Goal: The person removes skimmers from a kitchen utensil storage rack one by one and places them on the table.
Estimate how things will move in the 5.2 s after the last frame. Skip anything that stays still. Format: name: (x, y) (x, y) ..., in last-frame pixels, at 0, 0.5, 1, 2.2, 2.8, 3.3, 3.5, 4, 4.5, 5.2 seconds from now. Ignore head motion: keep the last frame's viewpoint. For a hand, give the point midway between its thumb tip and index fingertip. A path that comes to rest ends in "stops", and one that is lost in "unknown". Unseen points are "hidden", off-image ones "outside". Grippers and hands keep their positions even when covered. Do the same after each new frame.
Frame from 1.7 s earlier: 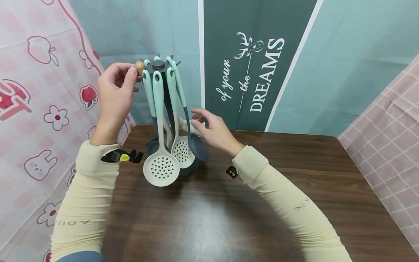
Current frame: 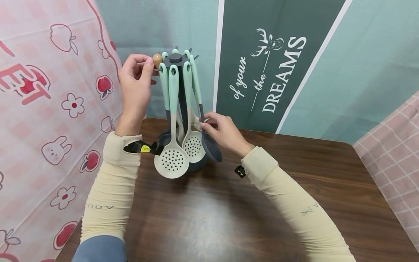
dark gray skimmer with mint handle: (202, 114) (204, 115) (205, 115) (211, 111) (212, 108) (215, 105) (219, 103) (235, 99) (257, 89) (288, 87)
right hand: (204, 123) (206, 125) (207, 121) (213, 118) (214, 116) (218, 114) (222, 113) (234, 107) (254, 99) (285, 99)

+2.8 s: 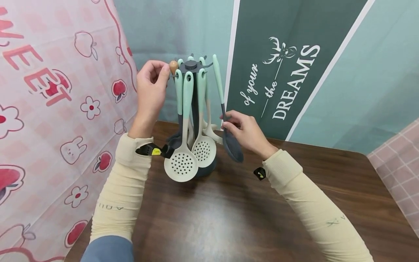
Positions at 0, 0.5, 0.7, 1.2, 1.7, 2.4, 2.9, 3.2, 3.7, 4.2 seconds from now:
dark gray skimmer with mint handle: (224, 114) (227, 111) (232, 109) (248, 105) (270, 96) (302, 94) (349, 94) (370, 103) (394, 125) (392, 140)
right hand: (226, 121) (230, 120) (233, 119) (246, 113) (266, 106) (298, 107) (338, 106) (359, 116) (387, 136) (387, 150)

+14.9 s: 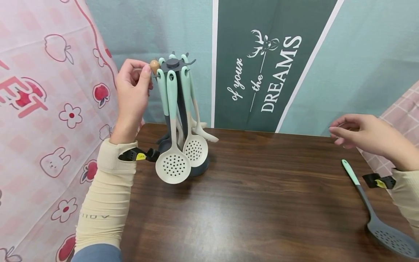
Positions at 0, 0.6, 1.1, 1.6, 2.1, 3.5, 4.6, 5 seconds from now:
white skimmer with mint handle: (189, 117) (189, 117) (189, 117) (189, 117) (189, 117) (198, 120) (211, 116) (214, 111)
right hand: (336, 131) (315, 122) (295, 119) (263, 124) (219, 122) (201, 128) (217, 120) (222, 116)

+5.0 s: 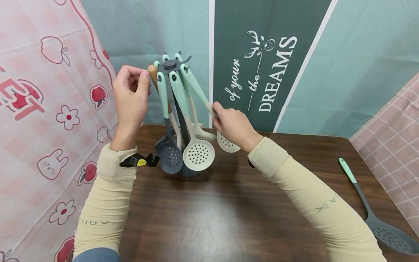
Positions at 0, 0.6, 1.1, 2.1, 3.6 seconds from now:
white skimmer with mint handle: (211, 111) (212, 112) (216, 104) (273, 101) (328, 139)
right hand: (219, 116) (221, 115) (224, 112) (276, 110) (333, 137)

